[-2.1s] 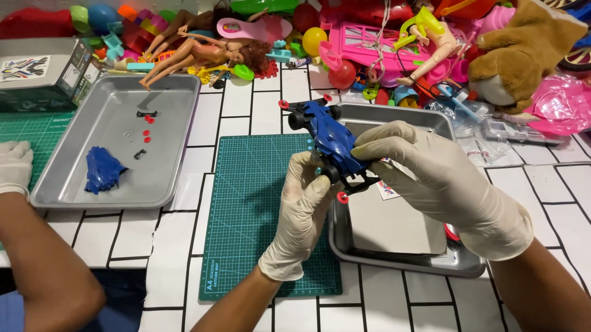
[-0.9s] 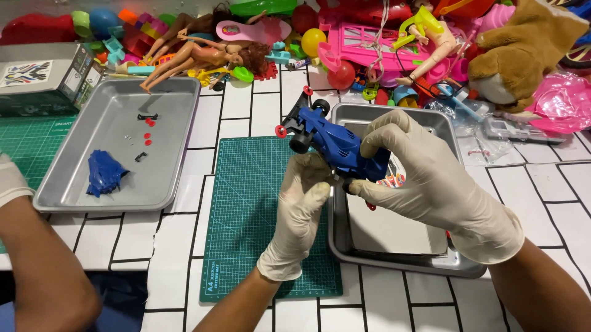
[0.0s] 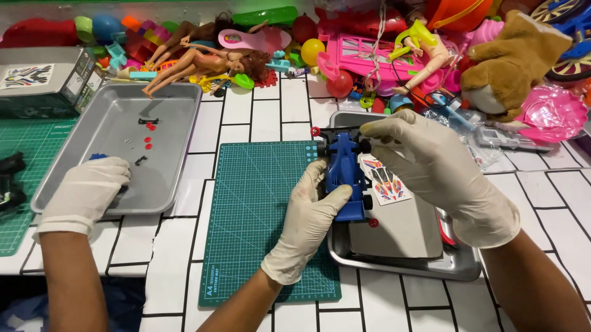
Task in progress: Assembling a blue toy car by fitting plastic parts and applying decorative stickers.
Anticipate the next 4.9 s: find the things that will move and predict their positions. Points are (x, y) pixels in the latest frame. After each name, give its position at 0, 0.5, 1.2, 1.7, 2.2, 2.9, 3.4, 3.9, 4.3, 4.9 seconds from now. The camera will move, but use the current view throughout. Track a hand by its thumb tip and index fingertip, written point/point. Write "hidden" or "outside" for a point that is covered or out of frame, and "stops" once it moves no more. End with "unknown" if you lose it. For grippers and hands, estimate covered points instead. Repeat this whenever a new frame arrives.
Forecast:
colorful sticker sheet: (384, 180) (384, 180) (384, 180) (384, 180) (384, 180) (384, 180) (384, 180) (389, 176) (388, 187) (389, 234)
left hand: (347, 186)/(330, 157) (346, 184)/(332, 159) (348, 188)/(323, 144) (347, 186)/(321, 145) (341, 183)/(311, 144) (344, 185)/(313, 144) (353, 185)/(317, 148) (345, 183)/(322, 154) (339, 185)/(320, 161) (358, 185)/(328, 156)
right hand: (374, 148)/(367, 133) (369, 169)/(363, 158) (385, 143)/(380, 127) (382, 154)/(366, 140) (367, 175)/(380, 177) (372, 163)/(369, 153) (391, 182)/(384, 167) (379, 205)/(378, 187) (387, 192)/(384, 170) (384, 201)/(380, 162)

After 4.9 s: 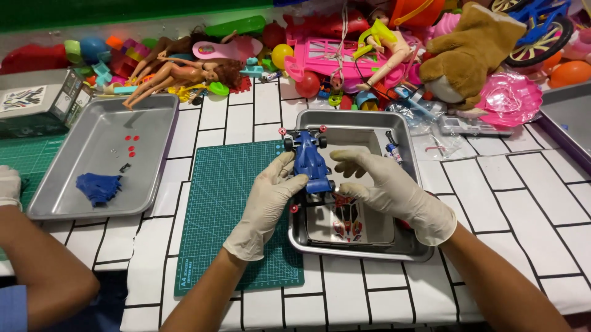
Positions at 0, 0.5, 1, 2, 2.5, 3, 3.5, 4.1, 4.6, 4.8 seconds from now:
blue toy car: (309, 163) (338, 165) (334, 178) (332, 178) (330, 181) (332, 188) (332, 185) (344, 178) (338, 189) (334, 166)
colorful sticker sheet: (347, 219) (347, 219) (347, 219) (347, 219) (347, 219) (347, 219) (347, 219) (363, 203) (367, 203) (362, 206)
open gray cardboard box: (350, 189) (350, 189) (350, 189) (350, 189) (350, 189) (350, 189) (348, 186) (364, 162) (356, 182) (360, 179)
left hand: (309, 177)/(289, 153) (341, 171)/(325, 153) (331, 178)/(330, 162) (310, 176)/(305, 156) (311, 176)/(306, 151) (310, 175)/(305, 151) (309, 178)/(300, 157) (316, 164)/(308, 134) (311, 176)/(308, 159) (316, 174)/(306, 159)
right hand: (335, 190)/(331, 155) (349, 198)/(345, 158) (350, 207)/(349, 175) (346, 202)/(342, 176) (343, 211)/(337, 186) (343, 208)/(339, 191) (380, 172)/(383, 141) (411, 135)/(411, 101) (401, 133)/(390, 118) (384, 147)/(372, 136)

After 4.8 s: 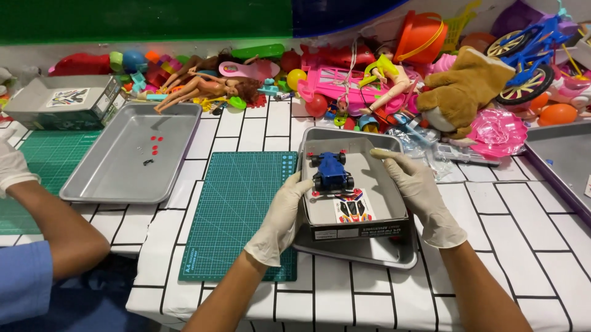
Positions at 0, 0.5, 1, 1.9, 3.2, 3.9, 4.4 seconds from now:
blue toy car: (331, 173) (329, 158) (327, 177) (291, 221) hidden hidden hidden
colorful sticker sheet: (352, 207) (344, 208) (347, 194) (309, 247) hidden hidden hidden
open gray cardboard box: (353, 186) (344, 180) (339, 162) (317, 192) hidden hidden hidden
left hand: (315, 180)/(309, 168) (316, 185)/(301, 158) (306, 174)/(294, 155) (275, 195)/(293, 160) unknown
right hand: (375, 160)/(366, 151) (383, 170)/(375, 153) (374, 157)/(374, 136) (374, 241)/(386, 229) unknown

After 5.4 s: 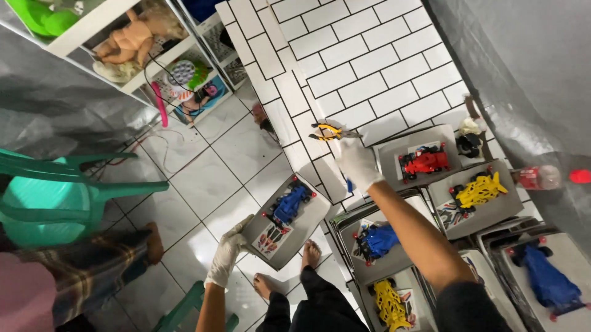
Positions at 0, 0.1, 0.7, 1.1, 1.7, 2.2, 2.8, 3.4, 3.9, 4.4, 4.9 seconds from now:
blue toy car: (290, 204) (295, 199) (331, 180) (349, 173) stops
colorful sticker sheet: (272, 239) (275, 231) (302, 200) (322, 193) (317, 191) stops
open gray cardboard box: (285, 222) (289, 217) (324, 192) (342, 184) (341, 178) (335, 185) stops
small blue screwdriver: (349, 184) (350, 175) (355, 135) (354, 131) (354, 131) (354, 131) (354, 131) (354, 131) (354, 131) (354, 131) hidden
left hand: (246, 241)/(253, 216) (252, 235)/(259, 211) (286, 193)/(297, 176) (299, 191)/(297, 168) (278, 243)/(268, 232) outside outside outside outside (231, 228)/(236, 227) (243, 119)/(247, 112)
right hand: (337, 159)/(345, 151) (349, 178)/(349, 173) (354, 137)/(354, 129) (374, 170)/(371, 164) (373, 174)/(379, 174) (267, 220)/(260, 220) outside outside (200, 298)/(193, 283) (303, 172)/(297, 165) (316, 80)/(313, 76)

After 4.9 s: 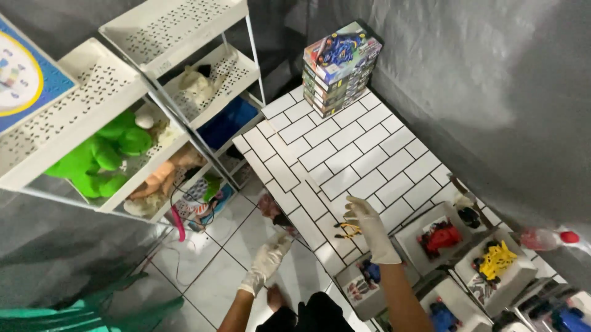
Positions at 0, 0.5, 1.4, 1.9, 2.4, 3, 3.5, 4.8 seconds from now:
model kit box with blue car artwork: (343, 52) (343, 52) (342, 57) (290, 119) (239, 191) (181, 311) outside outside
left hand: (290, 242)/(288, 232) (295, 92)/(286, 83) (313, 69)/(308, 63) (270, 127)/(263, 130) (205, 216)/(204, 206) outside outside outside
right hand: (351, 204)/(345, 199) (344, 83)/(347, 84) (340, 71)/(350, 69) (313, 141)/(312, 130) (272, 199)/(270, 187) (221, 296)/(214, 279) outside outside

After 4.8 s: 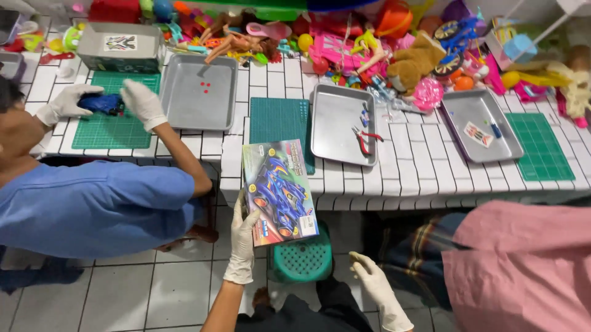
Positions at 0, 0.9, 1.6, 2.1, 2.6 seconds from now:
model kit box with blue car artwork: (280, 192) (246, 101) (238, 90) (240, 91) (270, 72)
left hand: (257, 209)/(244, 192) (226, 109)/(220, 97) (223, 94)/(218, 89) (226, 93)/(220, 91) (255, 79)/(248, 76)
right hand: (355, 264)/(351, 254) (299, 189)/(300, 168) (127, 113)/(124, 114) (122, 110)/(122, 111) (284, 177)/(281, 164)

